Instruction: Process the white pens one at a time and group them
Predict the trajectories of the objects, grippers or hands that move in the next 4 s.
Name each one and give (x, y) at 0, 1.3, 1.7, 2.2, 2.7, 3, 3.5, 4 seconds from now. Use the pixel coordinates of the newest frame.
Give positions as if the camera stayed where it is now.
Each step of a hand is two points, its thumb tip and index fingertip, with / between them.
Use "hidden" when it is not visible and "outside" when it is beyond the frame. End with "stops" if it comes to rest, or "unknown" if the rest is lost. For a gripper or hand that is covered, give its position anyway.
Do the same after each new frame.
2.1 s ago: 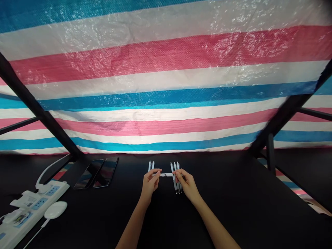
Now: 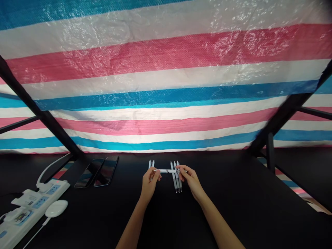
white pen with grey grip: (167, 171) (167, 173) (167, 170) (165, 171) (158, 169) (161, 170) (164, 171) (168, 171)
left hand: (159, 170)/(159, 175) (155, 168)/(158, 179) (159, 170)/(161, 170) (152, 166)/(154, 177) (145, 164)/(147, 176) (147, 165)/(148, 177) (149, 165)/(150, 177) (154, 166)/(156, 176)
right hand: (180, 166)/(175, 168) (179, 168)/(175, 169) (181, 167)/(177, 168) (183, 167)/(179, 167) (189, 166)/(186, 166) (187, 167)/(184, 168) (184, 167)/(182, 168) (177, 170)/(174, 168)

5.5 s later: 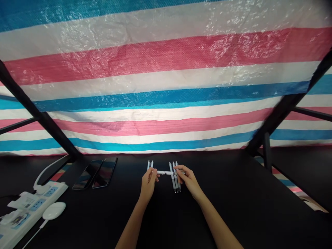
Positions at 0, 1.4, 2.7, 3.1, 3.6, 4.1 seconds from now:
left hand: (156, 169)/(158, 176) (155, 169)/(156, 170) (158, 170)/(159, 171) (152, 167)/(154, 169) (152, 167)/(153, 168) (150, 166)/(150, 166)
right hand: (176, 169)/(173, 169) (171, 177)/(171, 177) (173, 172)/(174, 182) (173, 174)/(173, 176) (173, 173)/(173, 178) (171, 176)/(174, 185)

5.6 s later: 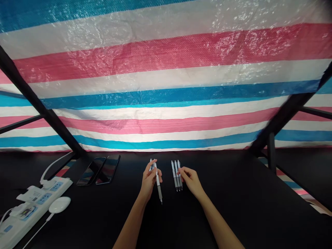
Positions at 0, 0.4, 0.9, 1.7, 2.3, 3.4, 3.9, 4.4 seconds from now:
white pen with grey grip: (158, 183) (159, 183) (155, 179) (156, 175) (153, 174) (157, 171) stops
left hand: (157, 166)/(158, 160) (158, 167)/(159, 162) (156, 165)/(153, 170) (156, 172)/(159, 165) (155, 173)/(156, 167) (160, 171)/(161, 162) (162, 173)/(164, 169) (168, 178)/(169, 180)
right hand: (179, 168)/(178, 176) (180, 167)/(178, 176) (179, 167)/(178, 176) (175, 171)/(175, 179) (174, 179)/(172, 178) (175, 175)/(171, 171) (180, 169)/(178, 171) (182, 174)/(181, 179)

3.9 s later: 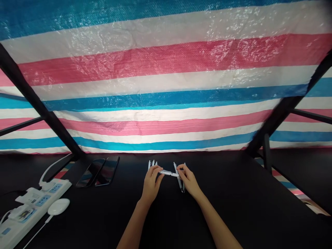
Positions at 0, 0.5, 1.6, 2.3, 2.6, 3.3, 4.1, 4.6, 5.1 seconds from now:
white pen with grey grip: (171, 174) (173, 180) (167, 170) (168, 171) (167, 172) (167, 175) (167, 173) (164, 171) (161, 170)
left hand: (161, 173)/(163, 169) (167, 178)/(168, 180) (155, 167)/(158, 175) (156, 167)/(159, 175) (153, 167)/(158, 172) (156, 168)/(156, 181) (159, 169)/(159, 174) (153, 166)/(154, 174) (150, 165)/(152, 173)
right hand: (179, 169)/(176, 171) (180, 175)/(180, 179) (181, 166)/(177, 160) (179, 167)/(173, 171) (175, 172)/(175, 176) (173, 175)/(171, 176) (176, 170)/(174, 172) (180, 168)/(179, 170) (185, 167)/(183, 169)

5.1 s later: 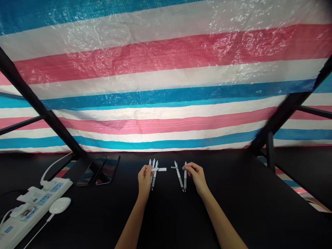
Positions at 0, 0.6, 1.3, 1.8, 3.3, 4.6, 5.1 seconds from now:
white pen with grey grip: (162, 169) (163, 170) (165, 170) (168, 172) stops
left hand: (151, 164)/(153, 172) (151, 164)/(153, 174) (154, 165)/(153, 174) (159, 167)/(158, 175) (160, 168)/(160, 172) stops
right hand: (186, 166)/(184, 168) (182, 166)/(181, 170) (179, 168)/(178, 172) (175, 172)/(174, 172) stops

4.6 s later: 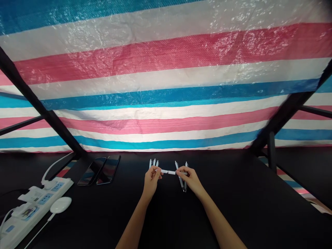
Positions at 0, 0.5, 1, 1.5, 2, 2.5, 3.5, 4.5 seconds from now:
white pen with grey grip: (170, 172) (170, 172) (171, 171) (171, 172) (170, 170) (170, 170) (162, 173) (153, 182)
left hand: (161, 168)/(161, 171) (161, 168)/(162, 171) (164, 171)/(165, 169) (162, 169)/(163, 168) (161, 168)/(162, 167) (161, 168)/(162, 167) (154, 165)/(146, 157) (155, 165)/(153, 161)
right hand: (176, 170)/(176, 174) (176, 171)/(176, 174) (178, 168)/(178, 173) (176, 171)/(177, 176) (181, 167)/(182, 176) (182, 166)/(181, 175) (170, 179)/(176, 191) (189, 161)/(187, 171)

